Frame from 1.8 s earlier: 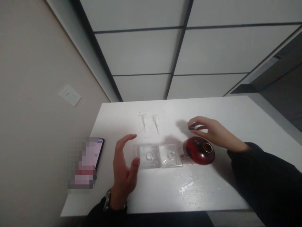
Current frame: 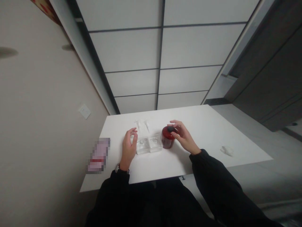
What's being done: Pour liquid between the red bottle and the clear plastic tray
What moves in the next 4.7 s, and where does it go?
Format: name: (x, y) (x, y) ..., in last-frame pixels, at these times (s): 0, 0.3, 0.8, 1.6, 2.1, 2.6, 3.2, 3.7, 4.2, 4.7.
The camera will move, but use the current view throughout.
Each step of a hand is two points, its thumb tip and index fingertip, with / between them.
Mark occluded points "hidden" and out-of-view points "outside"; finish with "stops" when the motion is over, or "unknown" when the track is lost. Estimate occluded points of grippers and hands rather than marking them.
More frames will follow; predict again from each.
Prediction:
white pump top with tube: (139, 125) (139, 125) (139, 127) (139, 133) (139, 142) stops
left hand: (136, 134)/(136, 129) (136, 134)/(136, 129) (142, 122)/(140, 119) (141, 136)/(140, 130) (143, 142)/(142, 137) (143, 143)/(142, 138) (144, 144)/(140, 135) (143, 143)/(139, 133) (144, 145)/(132, 129) (146, 147)/(134, 128)
right hand: (172, 132)/(171, 126) (172, 132)/(169, 125) (170, 132)/(167, 127) (205, 149)/(204, 149) (203, 149)/(203, 149) (159, 161)/(154, 150) (147, 161)/(143, 147) stops

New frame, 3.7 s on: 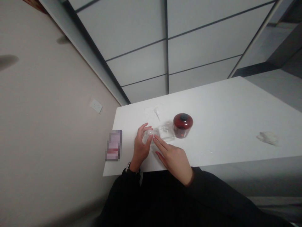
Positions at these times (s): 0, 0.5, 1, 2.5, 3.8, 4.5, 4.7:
white pump top with tube: (156, 113) (156, 113) (156, 113) (156, 113) (155, 106) (160, 120) (161, 119)
left hand: (152, 135)/(147, 124) (153, 137)/(138, 120) (155, 139)/(140, 120) (154, 136)/(142, 116) (159, 104)/(157, 102) (164, 123)/(161, 116) (165, 123)/(162, 116)
right hand: (159, 151)/(152, 138) (158, 151)/(153, 139) (159, 151)/(153, 139) (160, 152)/(153, 139) (187, 142)/(181, 138) (171, 147)/(166, 136) (171, 147)/(166, 136)

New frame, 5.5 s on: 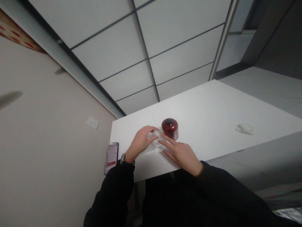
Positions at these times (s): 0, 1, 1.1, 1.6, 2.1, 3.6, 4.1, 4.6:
left hand: (157, 136)/(159, 131) (165, 142)/(162, 117) (160, 140)/(159, 116) (158, 137)/(159, 117) (159, 140)/(159, 118) (151, 147)/(145, 140) (152, 148)/(146, 138) (152, 148)/(145, 138)
right hand: (165, 151)/(158, 142) (165, 150)/(158, 141) (165, 150)/(158, 141) (165, 149)/(158, 141) (165, 150)/(157, 142) (163, 127)/(165, 120) (163, 129)/(167, 121) (162, 132)/(165, 124)

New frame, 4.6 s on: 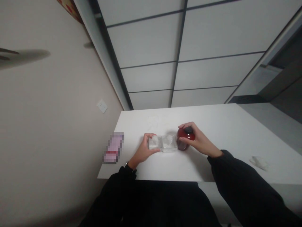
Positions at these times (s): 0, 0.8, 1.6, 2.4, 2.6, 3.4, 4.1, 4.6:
white pump top with tube: (154, 141) (151, 130) (152, 120) (156, 121) stops
white pump top with tube: (169, 140) (169, 140) (169, 140) (169, 140) (168, 139) (168, 140) (171, 137) (169, 127)
left hand: (160, 150)/(154, 137) (153, 133)/(151, 125) (154, 119)/(154, 115) (172, 148)/(169, 137) (171, 149)/(166, 140) (169, 149)/(164, 125) (170, 145)/(173, 125) (172, 133)/(171, 122)

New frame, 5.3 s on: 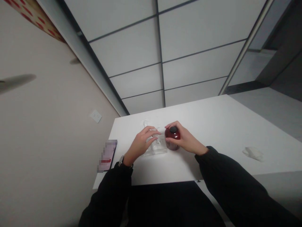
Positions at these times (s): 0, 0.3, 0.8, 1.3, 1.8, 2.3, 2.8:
red bottle: (172, 138) (172, 137) (172, 137) (173, 139) (173, 142) (174, 142) (178, 141)
black bottle cap: (174, 129) (174, 129) (174, 129) (174, 129) (174, 129) (174, 131) (169, 114)
white pump top with tube: (155, 136) (151, 123) stops
left hand: (157, 138)/(159, 133) (153, 125)/(152, 118) (154, 123)/(155, 118) (176, 133)/(187, 132) (180, 135)/(179, 132) (174, 137)/(180, 135) (171, 120)/(174, 116)
right hand: (166, 139)/(169, 130) (166, 138)/(169, 130) (166, 138)/(169, 130) (166, 138)/(168, 127) (166, 142)/(172, 128) (167, 143)/(173, 129) (171, 144)/(176, 130)

